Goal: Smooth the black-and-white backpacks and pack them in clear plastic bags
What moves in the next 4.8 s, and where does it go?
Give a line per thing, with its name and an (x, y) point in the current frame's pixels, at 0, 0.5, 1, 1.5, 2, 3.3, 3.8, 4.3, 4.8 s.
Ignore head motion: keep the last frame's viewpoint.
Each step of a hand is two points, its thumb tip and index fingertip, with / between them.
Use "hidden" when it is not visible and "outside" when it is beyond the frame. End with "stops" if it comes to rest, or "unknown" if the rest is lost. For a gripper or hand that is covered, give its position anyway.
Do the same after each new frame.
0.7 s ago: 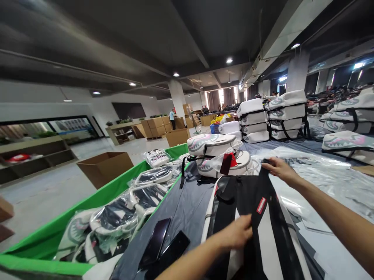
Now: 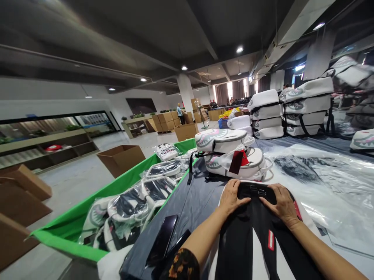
black-and-white backpack: (263, 241) (266, 269) (259, 249) (255, 235) (255, 246) (262, 267) (257, 232) (256, 240) (262, 263)
clear plastic bag: hidden hidden hidden hidden hidden hidden (307, 181) (320, 193) (345, 217)
left hand: (249, 198)/(242, 181) (245, 214)/(240, 205) (261, 215)/(250, 200) (254, 208)/(246, 195) (249, 214)/(250, 211) (271, 249)/(265, 228) (267, 230)/(258, 208) (265, 225)/(256, 205) (306, 211)/(316, 227)
right hand: (260, 195)/(265, 186) (258, 212)/(260, 205) (256, 192)/(251, 187) (261, 185)/(260, 181) (249, 252)/(241, 235) (267, 227)/(258, 214) (276, 179)/(279, 183) unknown

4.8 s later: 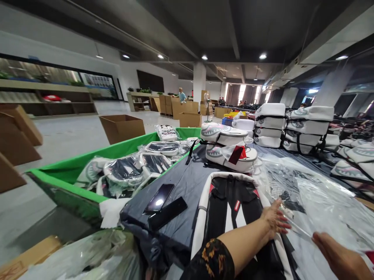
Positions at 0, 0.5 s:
clear plastic bag: (304, 208) (305, 226)
left hand: (278, 202)/(282, 213) (296, 245)/(277, 242)
right hand: (315, 248)/(309, 241) (289, 270)/(289, 258)

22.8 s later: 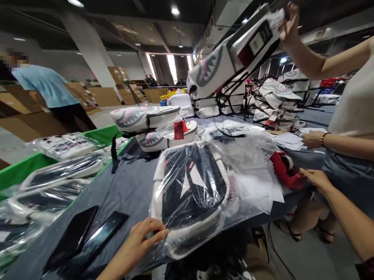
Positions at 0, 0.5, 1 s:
left hand: (170, 230)/(162, 241) (168, 231)/(162, 242) (169, 228)/(168, 236)

